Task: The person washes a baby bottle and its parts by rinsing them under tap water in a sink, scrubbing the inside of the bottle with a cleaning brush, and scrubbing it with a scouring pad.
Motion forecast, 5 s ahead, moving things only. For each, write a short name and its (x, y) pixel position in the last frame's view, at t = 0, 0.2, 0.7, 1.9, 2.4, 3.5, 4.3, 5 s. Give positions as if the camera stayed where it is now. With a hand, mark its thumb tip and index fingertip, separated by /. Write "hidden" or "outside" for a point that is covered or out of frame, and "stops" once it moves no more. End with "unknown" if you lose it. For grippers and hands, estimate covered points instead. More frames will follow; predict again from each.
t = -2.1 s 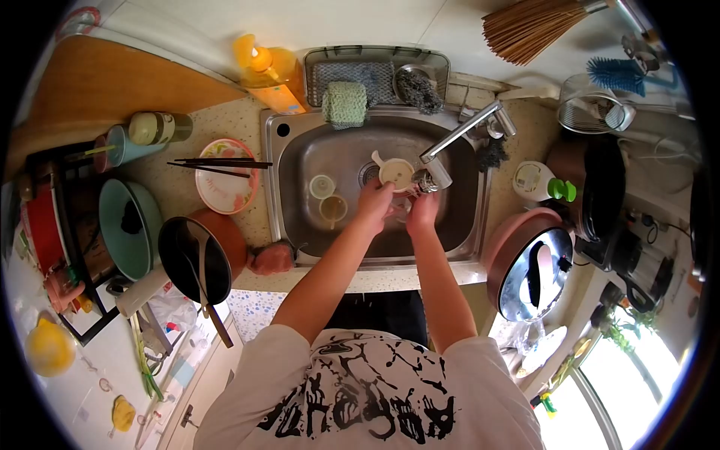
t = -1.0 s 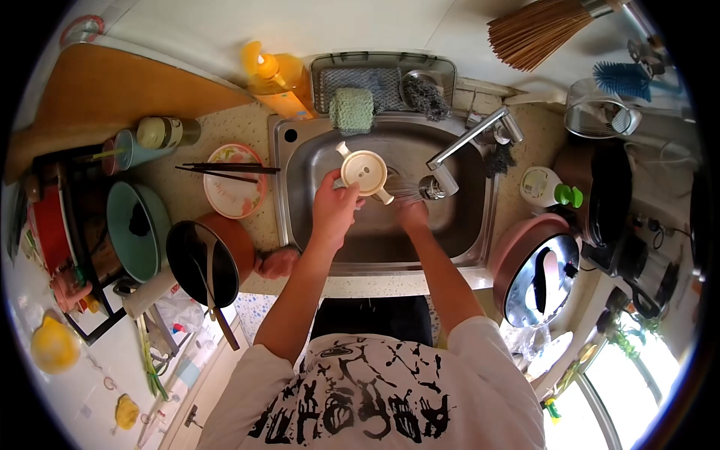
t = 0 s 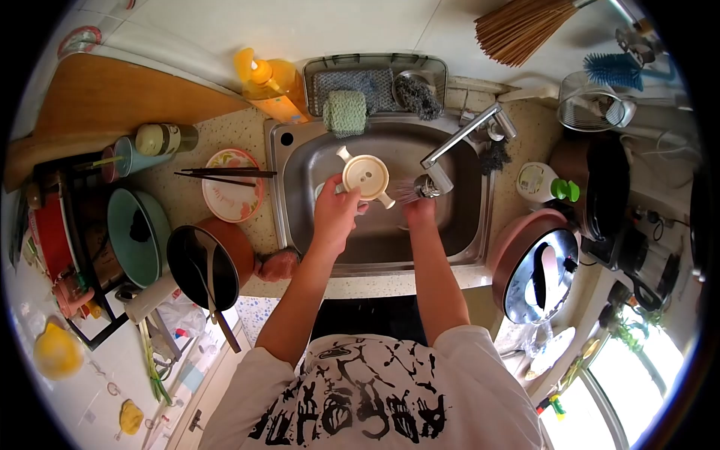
cream bottle lid with two handles: (366, 177) (363, 179) (367, 179) (371, 180) (370, 187) (370, 192) (368, 196) (378, 198)
left hand: (359, 188)/(351, 178) (357, 191)/(350, 180) (360, 190)/(352, 181) (364, 191)/(357, 183) (363, 199)/(356, 189) (363, 202)/(356, 194) (362, 210)/(356, 197) (372, 209)/(365, 197)
right hand: (425, 179)/(413, 176) (422, 178)/(412, 177) (424, 169)/(416, 168) (416, 163)/(408, 158) (406, 179)/(407, 174) (410, 190)/(408, 179) (423, 177)/(417, 175) (425, 171)/(425, 165)

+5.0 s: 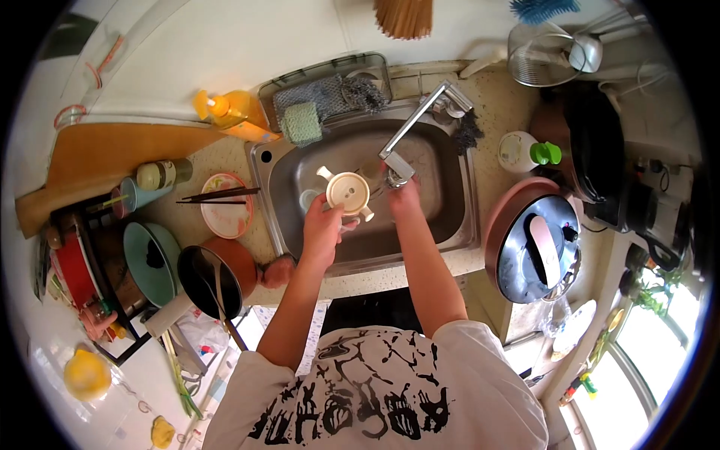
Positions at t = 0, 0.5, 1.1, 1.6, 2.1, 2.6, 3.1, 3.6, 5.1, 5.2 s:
cream bottle lid with two handles: (348, 193) (359, 188) (387, 182) (369, 199) (368, 205) (366, 209) (351, 201) (349, 210) (347, 219) (348, 218)
beige bottle straw: hidden hidden hidden hidden (443, 189) (392, 198) (416, 189) (379, 217) (351, 229) (352, 228)
left hand: (342, 205)/(337, 195) (354, 199)/(348, 190) (381, 191)/(377, 178) (360, 209)/(364, 201) (363, 212)/(383, 211) (362, 215)/(375, 220) (346, 218)/(347, 205) (342, 225)/(342, 212) (338, 229)/(335, 212) (340, 229)/(336, 210)
right hand: (399, 161)/(399, 154) (401, 163)/(401, 155) (421, 144)/(421, 106) (417, 131)/(426, 95) (429, 205)/(426, 197) (390, 223)/(396, 192) (406, 248)/(406, 212) (393, 263)/(384, 241) (364, 237)/(367, 225) (364, 235)/(368, 225)

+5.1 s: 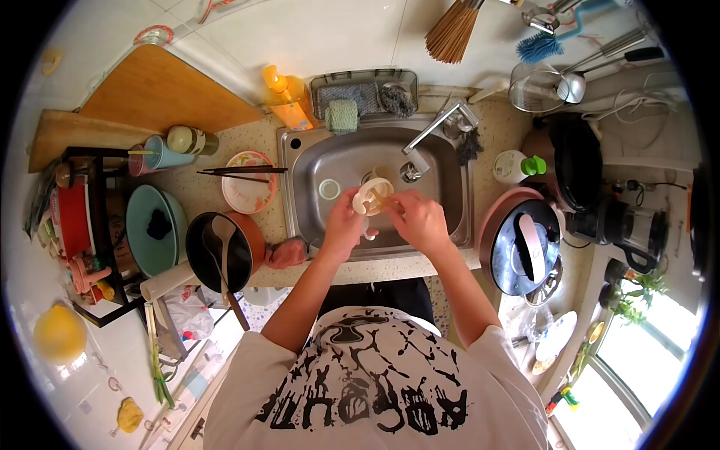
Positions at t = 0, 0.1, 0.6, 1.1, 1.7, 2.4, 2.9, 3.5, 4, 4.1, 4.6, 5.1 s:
cream bottle lid with two handles: (375, 196) (375, 196) (379, 198) (377, 196) (381, 198) (380, 195) (379, 196) (383, 197) (389, 192) (385, 187) (384, 189) (390, 194)
beige bottle straw: (380, 201) (381, 201) hidden hidden (390, 201) (352, 177) (337, 178) (345, 167) (367, 166) (372, 172) (380, 194) (397, 214)
left hand: (368, 202)/(364, 190) (368, 203)/(365, 190) (376, 212)/(370, 191) (376, 207)/(368, 190) (374, 202)/(374, 191) (369, 195)/(376, 194) (367, 193)/(379, 200) (372, 199)/(383, 207) (381, 194)/(390, 200) (379, 188)/(387, 193) (378, 190)/(384, 197) (384, 197)/(381, 185)
right hand: (390, 209)/(393, 200) (390, 208)/(394, 200) (389, 205)/(392, 199) (390, 205)/(393, 195) (397, 204)/(390, 185) (387, 191)/(382, 174) (394, 194)/(383, 193) (396, 197)/(387, 205) (411, 198)/(402, 197) (414, 204)/(408, 192) (391, 202)/(397, 188) (396, 199)/(400, 186)

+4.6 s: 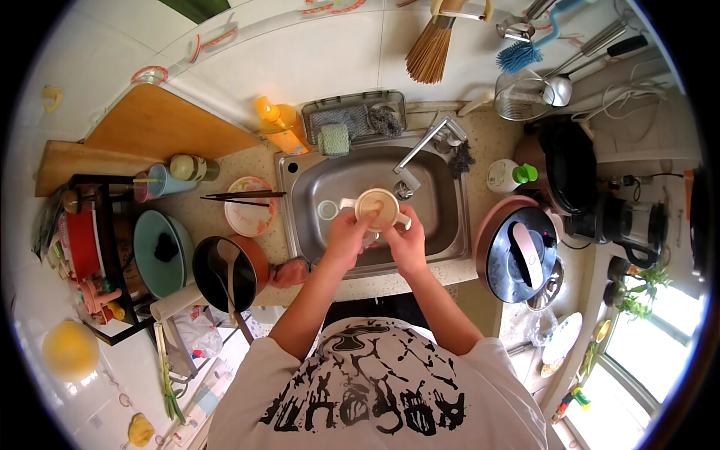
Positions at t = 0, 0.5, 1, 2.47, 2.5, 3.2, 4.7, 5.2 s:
cream bottle lid with two handles: (376, 209) (382, 214) (379, 218) (336, 237) stops
beige bottle straw: (372, 215) (390, 232) (381, 238) (318, 250) (316, 250) (313, 255) (311, 250) (310, 249)
translucent baby bottle: (379, 192) (379, 192) (379, 192) (378, 195) (377, 195) (378, 200) (422, 168) (414, 184)
left hand: (370, 210)/(376, 216) (376, 217)/(373, 205) (376, 219)/(371, 205) (330, 236)/(337, 232) stops
right hand: (384, 221)/(389, 208) (387, 219)/(391, 206) (383, 223)/(389, 209) (368, 201)/(385, 182) (367, 201)/(384, 182) (369, 207)/(383, 187) (412, 171)/(439, 133) (398, 192)/(416, 162)

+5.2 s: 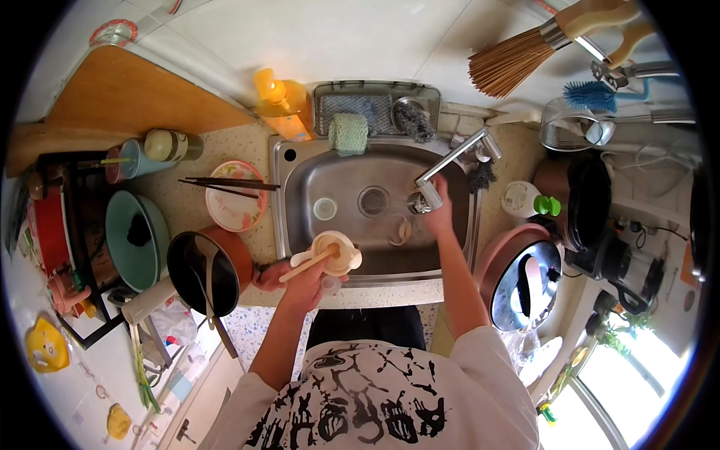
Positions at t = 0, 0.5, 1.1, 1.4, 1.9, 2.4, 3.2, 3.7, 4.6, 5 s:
translucent baby bottle: (428, 193) (397, 206) (399, 210) (403, 201) (398, 204) (400, 209) (397, 210) (398, 210) (402, 214) (402, 217)
left hand: (328, 253)/(339, 246) (330, 253)/(341, 245) (332, 258)/(344, 252) (332, 261)/(345, 257) (333, 262)/(346, 256) (334, 261)/(343, 253) (334, 261)/(348, 256) (332, 260)/(346, 253) (334, 254)/(348, 245) (339, 252)/(356, 250)
right hand: (410, 201)/(436, 170) (387, 216)/(401, 197) (419, 195)/(401, 191) (421, 191)/(406, 187) (414, 196)/(395, 189) (385, 218)/(406, 201) (414, 202)/(396, 200) (391, 218)/(402, 202) (389, 229)/(407, 205) (388, 231)/(411, 205)

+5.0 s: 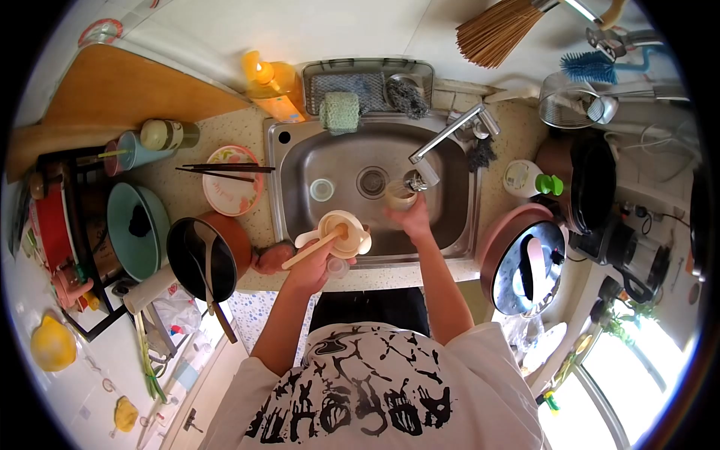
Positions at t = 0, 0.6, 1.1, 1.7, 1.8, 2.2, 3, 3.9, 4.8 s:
cream bottle lid with two handles: (341, 233) (338, 235) (338, 233) (347, 237) (346, 239) (343, 245) (334, 243) (326, 239) (335, 214)
beige bottle straw: (312, 249) (308, 251) (308, 249) (316, 250) (316, 253) (313, 259) (302, 257) (298, 248) (324, 222)
translucent baby bottle: (399, 196) (427, 173) (431, 133) (438, 191) (430, 200) (416, 206) (398, 206) (375, 218) (401, 234)
left hand: (332, 231)/(350, 229) (329, 230)/(346, 225) (329, 229)/(347, 224) (337, 237)/(352, 235) (339, 237)/(354, 234) (335, 243)/(349, 238) (326, 244)/(337, 234) (314, 240)/(329, 234) (337, 222)/(335, 203)
right hand: (385, 210)/(408, 184) (413, 176)/(447, 139) (418, 146)/(461, 106) (420, 195)/(449, 178) (415, 204)/(442, 186) (401, 211)/(430, 192) (380, 214)/(409, 193) (387, 203)/(371, 203) (416, 242)/(412, 224)

